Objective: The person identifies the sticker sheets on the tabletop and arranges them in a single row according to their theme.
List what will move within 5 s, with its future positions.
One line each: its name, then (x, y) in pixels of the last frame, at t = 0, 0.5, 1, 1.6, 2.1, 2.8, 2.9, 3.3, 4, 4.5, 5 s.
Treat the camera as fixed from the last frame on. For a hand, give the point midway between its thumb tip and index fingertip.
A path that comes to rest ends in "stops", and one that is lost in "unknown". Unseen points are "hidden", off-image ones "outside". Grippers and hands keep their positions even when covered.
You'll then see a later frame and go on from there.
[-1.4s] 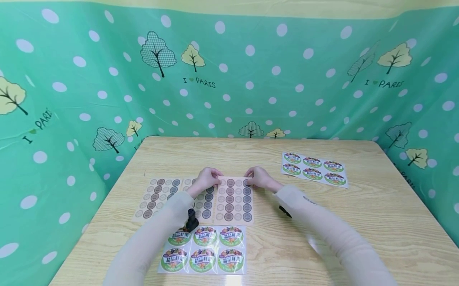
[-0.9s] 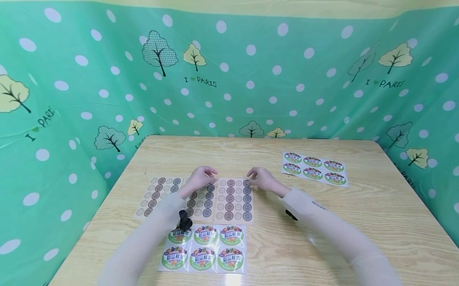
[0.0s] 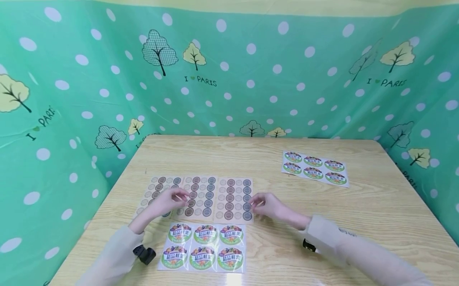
white sheet of oval fruit stickers: (203, 246) (203, 246) (203, 246) (203, 246) (203, 246) (204, 245) (203, 245) (204, 246) (204, 243) (205, 241) (210, 236)
left hand: (184, 201) (175, 213) (171, 221) (171, 227) (172, 231) (173, 233) (173, 234) (173, 235) (175, 233) (176, 226) (180, 222)
right hand: (248, 209) (244, 222) (243, 230) (241, 235) (241, 234) (239, 236) (239, 236) (240, 239) (238, 233) (237, 226) (243, 219)

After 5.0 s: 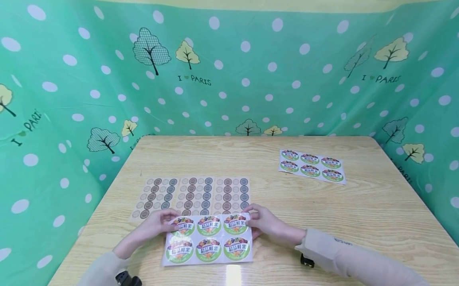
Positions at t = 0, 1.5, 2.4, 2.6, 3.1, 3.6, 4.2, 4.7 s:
white sheet of oval fruit stickers: (208, 238) (249, 214) (274, 204) (278, 202) (287, 202) stops
left hand: (176, 224) (215, 200) (240, 189) (245, 188) (253, 187) (256, 190) (255, 190) (258, 186)
right hand: (241, 220) (281, 198) (308, 191) (313, 190) (322, 189) (323, 191) (321, 194) (327, 190)

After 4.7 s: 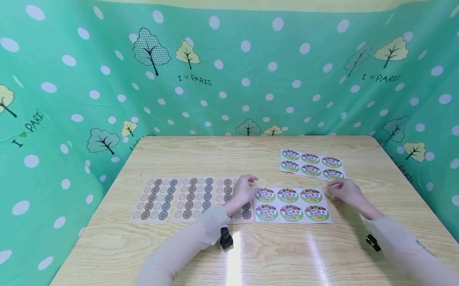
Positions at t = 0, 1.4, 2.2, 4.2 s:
left hand: (259, 186) (279, 163) (281, 166) (285, 166)
right hand: (328, 190) (344, 161) (339, 163) (345, 160)

